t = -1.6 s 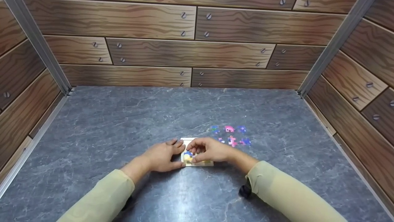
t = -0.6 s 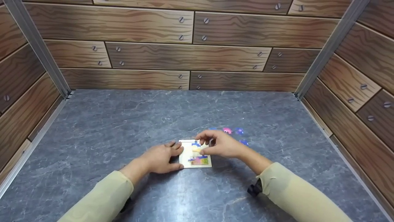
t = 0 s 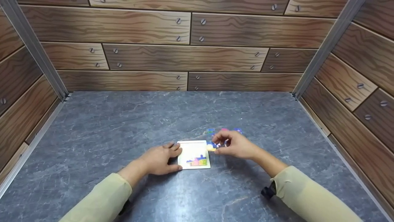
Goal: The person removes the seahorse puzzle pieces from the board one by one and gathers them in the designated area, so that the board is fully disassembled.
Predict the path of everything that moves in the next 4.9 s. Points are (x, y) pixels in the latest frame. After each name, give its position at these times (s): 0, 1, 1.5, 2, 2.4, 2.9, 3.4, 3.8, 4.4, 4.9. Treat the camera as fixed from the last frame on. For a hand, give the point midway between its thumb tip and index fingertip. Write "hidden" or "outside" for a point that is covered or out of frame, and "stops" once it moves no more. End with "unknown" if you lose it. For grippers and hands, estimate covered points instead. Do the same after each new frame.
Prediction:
yellow and blue puzzle piece: (211, 147) (218, 158) (218, 160) (218, 160) (217, 160) (217, 160) (217, 160) (217, 160) hidden hidden
right hand: (219, 150) (227, 161) (226, 162) (226, 163) (226, 162) (226, 163) (226, 163) (225, 161) (209, 159) (202, 161)

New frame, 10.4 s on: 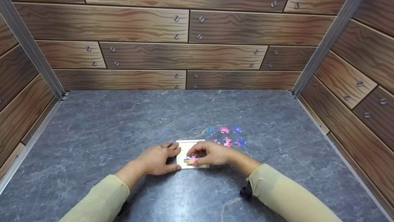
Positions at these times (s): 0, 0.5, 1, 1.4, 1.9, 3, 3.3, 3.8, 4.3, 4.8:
pink and orange puzzle piece: (192, 160) (192, 157) (203, 151) (216, 150) (228, 153) (232, 157) stops
right hand: (197, 162) (198, 158) (208, 152) (222, 151) (234, 154) (238, 159) stops

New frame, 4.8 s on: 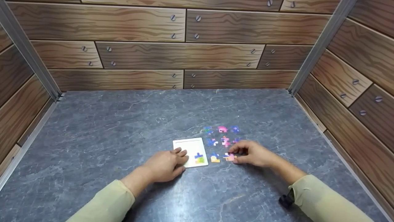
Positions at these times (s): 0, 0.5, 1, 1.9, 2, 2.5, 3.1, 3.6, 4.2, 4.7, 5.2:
right hand: (235, 159) (234, 154) (218, 153) (204, 161) stops

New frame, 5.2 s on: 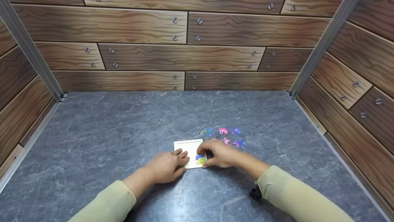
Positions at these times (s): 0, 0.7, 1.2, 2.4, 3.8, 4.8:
green and blue puzzle piece: (200, 160) (200, 160) (200, 159) (200, 159) (216, 152) (240, 153)
right hand: (206, 163) (207, 163) (206, 162) (206, 162) (221, 154) (243, 154)

